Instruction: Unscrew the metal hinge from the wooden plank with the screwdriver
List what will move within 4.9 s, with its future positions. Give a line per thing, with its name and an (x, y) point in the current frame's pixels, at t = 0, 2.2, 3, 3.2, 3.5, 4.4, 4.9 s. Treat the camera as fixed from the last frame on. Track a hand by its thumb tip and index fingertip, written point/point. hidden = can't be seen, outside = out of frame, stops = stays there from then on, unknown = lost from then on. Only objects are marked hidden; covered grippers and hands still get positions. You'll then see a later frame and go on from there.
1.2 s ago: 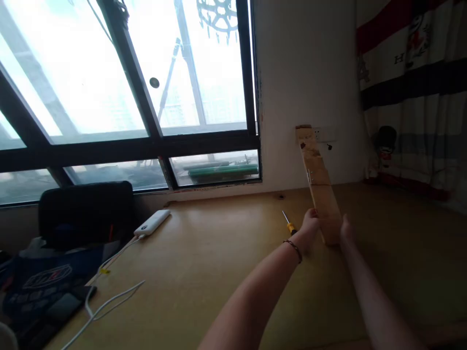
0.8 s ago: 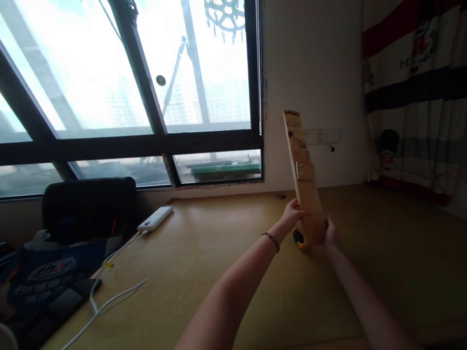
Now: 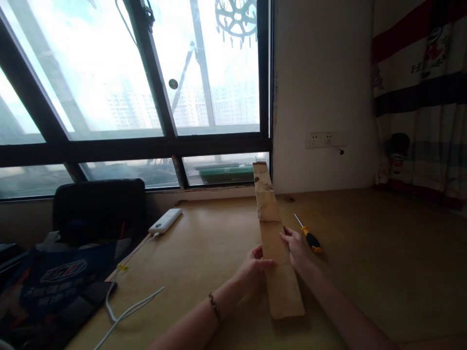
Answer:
long wooden plank: (273, 233) (275, 243) stops
yellow and black screwdriver: (307, 234) (302, 230) (264, 189) (264, 190) (266, 190) (260, 192) (258, 191)
small wooden piece: (266, 202) (249, 220) stops
left hand: (274, 262)/(275, 245) (258, 219)/(259, 219) stops
right hand: (279, 231)/(277, 225) (307, 234)/(307, 228) (268, 186)/(271, 192) (267, 187)/(270, 193) (266, 187)/(270, 194) (258, 194)/(263, 192) (260, 194)/(261, 190)

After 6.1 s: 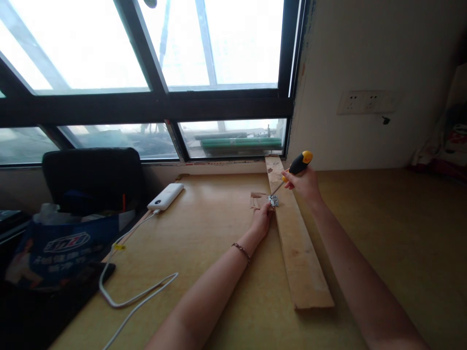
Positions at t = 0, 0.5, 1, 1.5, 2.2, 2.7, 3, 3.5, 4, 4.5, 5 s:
yellow and black screwdriver: (290, 173) (289, 172) (291, 172) (300, 169) (294, 175) (289, 176) (286, 175) (292, 176) (294, 174) (288, 177) (287, 177)
left hand: (271, 202)/(272, 200) (271, 201)/(271, 199) (271, 201)/(271, 200) (271, 202)/(271, 201) (270, 205)/(272, 209) (270, 205)/(273, 209) (272, 205)/(273, 207) (272, 205)/(274, 211) (271, 205)/(274, 216) (271, 204)/(274, 212) (271, 206)/(274, 211)
right hand: (282, 171)/(290, 169) (281, 172)/(292, 169) (286, 178)/(288, 171) (291, 168)/(297, 171) (287, 174)/(291, 175) (280, 178)/(286, 174) (279, 182)/(284, 176) (284, 173)/(290, 176) (285, 171)/(291, 176) (280, 176)/(287, 177) (281, 175)/(286, 177)

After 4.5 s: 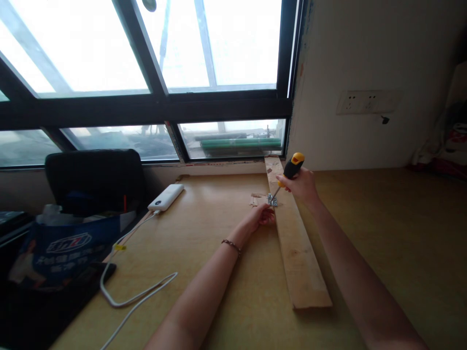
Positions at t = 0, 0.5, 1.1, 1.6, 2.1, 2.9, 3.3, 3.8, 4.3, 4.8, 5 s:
yellow and black screwdriver: (286, 177) (285, 177) (285, 177) (288, 176) (289, 174) (314, 203) (319, 228) (318, 222) stops
left hand: (270, 205)/(273, 213) (270, 206)/(273, 212) (270, 206)/(273, 212) (269, 205)/(273, 213) (270, 207)/(273, 213) (269, 206)/(272, 212) (270, 207)/(272, 213) (269, 206)/(272, 214) (262, 202)/(262, 201) (270, 206)/(271, 204) (270, 206)/(273, 206)
right hand: (278, 176)/(285, 178) (279, 176)/(284, 177) (278, 177)/(285, 179) (280, 182)/(283, 177) (281, 181)/(284, 174) (312, 206)/(307, 200) (323, 230)/(311, 227) (277, 215)/(274, 189) (268, 211)/(267, 195) stops

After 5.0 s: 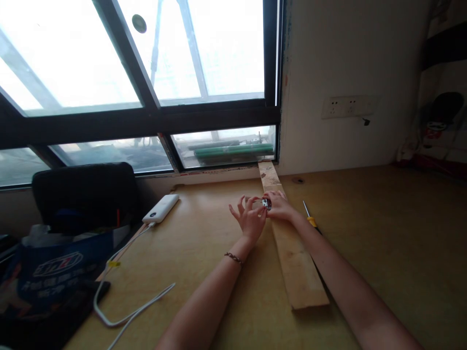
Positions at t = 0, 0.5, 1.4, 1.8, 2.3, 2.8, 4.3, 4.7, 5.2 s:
left hand: (265, 210)/(267, 209) (263, 205)/(265, 204) (264, 200)/(265, 199) (264, 201)/(264, 200) (262, 201)/(264, 200) (263, 202)/(263, 200) stops

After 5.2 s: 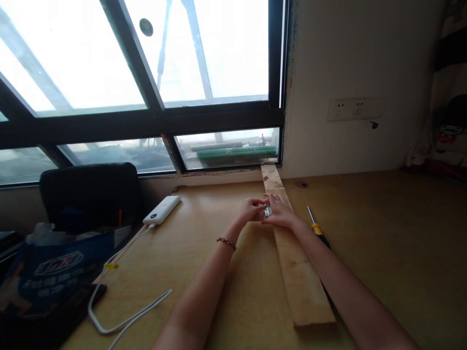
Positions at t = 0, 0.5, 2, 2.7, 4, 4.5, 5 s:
small wooden piece: hidden (259, 218) (260, 217) (260, 216) hidden (258, 217) (236, 221)
right hand: (263, 223)/(263, 196) (261, 223)/(262, 194) (261, 222)/(261, 201) (265, 217)/(260, 195) (265, 206)/(265, 205) (266, 204)/(266, 205) (266, 198)/(268, 199)

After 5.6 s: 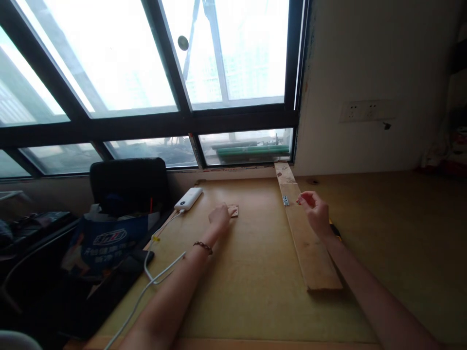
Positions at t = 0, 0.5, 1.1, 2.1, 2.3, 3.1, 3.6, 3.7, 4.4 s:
small metal screw: (298, 202) (293, 215) (279, 230) (280, 232) (260, 214) hidden hidden hidden (241, 205)
left hand: (236, 210)/(226, 211) (254, 216)/(252, 214) (281, 234)/(283, 232) (282, 235)/(282, 234) (260, 217)/(259, 219) (243, 207)/(239, 208) (241, 206)/(235, 204) (240, 206)/(234, 204) (283, 195)/(288, 199)
right hand: (299, 197)/(300, 196) (294, 214)/(293, 214) (280, 231)/(279, 226) (280, 231)/(279, 231) (280, 230)/(280, 225) (280, 231)/(280, 231) (281, 230)/(281, 231) (281, 230)/(281, 232) (314, 208)/(313, 209)

